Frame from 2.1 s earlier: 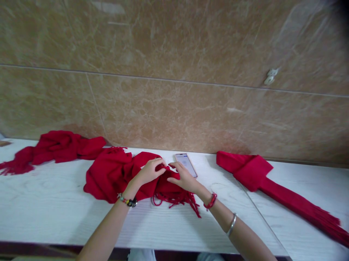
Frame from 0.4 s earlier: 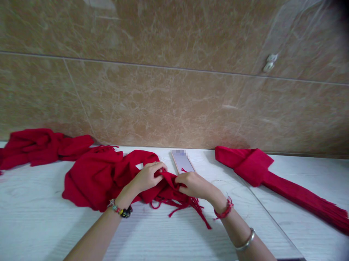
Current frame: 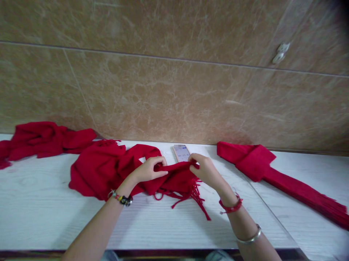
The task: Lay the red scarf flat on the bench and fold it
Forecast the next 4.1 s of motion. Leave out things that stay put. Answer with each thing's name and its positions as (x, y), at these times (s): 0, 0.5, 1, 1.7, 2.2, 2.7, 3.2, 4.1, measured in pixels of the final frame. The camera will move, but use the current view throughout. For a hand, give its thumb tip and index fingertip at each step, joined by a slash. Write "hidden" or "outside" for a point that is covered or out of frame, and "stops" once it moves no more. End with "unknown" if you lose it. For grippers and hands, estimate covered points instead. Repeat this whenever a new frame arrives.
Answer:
red fringed scarf: (128, 169) (129, 167) (136, 170) (135, 170) (135, 168) (134, 169) (136, 169) (137, 167)
left hand: (167, 171)/(163, 170) (163, 170)/(162, 171) (160, 167)/(164, 169) (165, 166)/(165, 165) (167, 163)/(167, 163) (165, 160)/(166, 161) stops
right hand: (193, 168)/(187, 167) (190, 169)/(191, 172) (183, 172)/(180, 160) (187, 162)/(183, 156) (180, 165)/(177, 167) (178, 166)/(177, 155) (183, 162)/(182, 165) (180, 163)/(180, 154)

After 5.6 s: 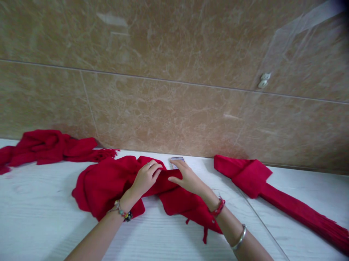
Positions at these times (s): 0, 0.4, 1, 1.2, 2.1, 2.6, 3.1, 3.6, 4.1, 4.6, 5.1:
red fringed scarf: (147, 187) (160, 173) (162, 184) (163, 177) (167, 178) (170, 175) (167, 180) (170, 182) (172, 181) (173, 184) (182, 181)
left hand: (160, 168)/(163, 168) (147, 157)/(144, 156) (165, 164)/(163, 165) (162, 155)/(160, 155) (156, 149)/(161, 150) (141, 146)/(149, 147) (156, 150)/(159, 152) (166, 155)/(165, 160) (149, 154)/(153, 157) (165, 153)/(161, 160) (164, 151)/(161, 157)
right hand: (171, 174)/(168, 165) (211, 138)/(209, 142) (178, 162)/(176, 164) (187, 154)/(187, 157) (181, 151)/(181, 155) (200, 147)/(199, 148) (178, 156)/(175, 158) (175, 163)/(171, 153) (189, 150)/(189, 154) (172, 163)/(168, 162) (188, 154)/(186, 146)

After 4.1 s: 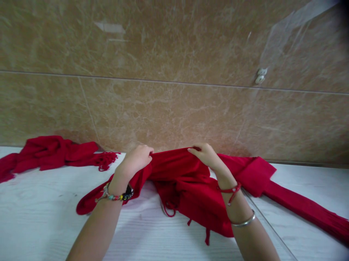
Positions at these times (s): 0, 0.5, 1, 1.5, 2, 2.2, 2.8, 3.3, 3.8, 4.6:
red fringed scarf: (172, 183) (172, 185) (182, 182) (186, 186) (185, 191) (186, 189) (188, 191) stops
left hand: (148, 156)/(152, 158) (163, 154)/(160, 161) (162, 152)/(159, 158) (167, 159)/(163, 162) (172, 157)/(170, 159) (164, 155)/(162, 158) (172, 153)/(172, 156) (171, 161)/(170, 165) (171, 159)/(171, 161) (173, 157)/(171, 161)
right hand: (188, 150)/(188, 155) (171, 164)/(167, 163) (187, 154)/(185, 147) (192, 145)/(190, 147) (173, 159)/(170, 157) (183, 150)/(183, 153) (179, 154)/(176, 156) (182, 150)/(182, 154) (177, 162)/(173, 154) (185, 154)/(185, 158)

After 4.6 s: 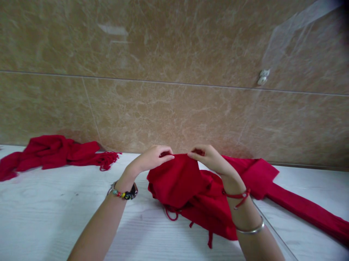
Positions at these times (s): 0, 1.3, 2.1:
red fringed scarf: (191, 193) (188, 198) (201, 187)
left hand: (175, 158)/(173, 162) (174, 160)/(173, 162) (182, 160)/(177, 162)
right hand: (187, 154)/(187, 159) (178, 164)/(175, 159) (204, 143)/(205, 148)

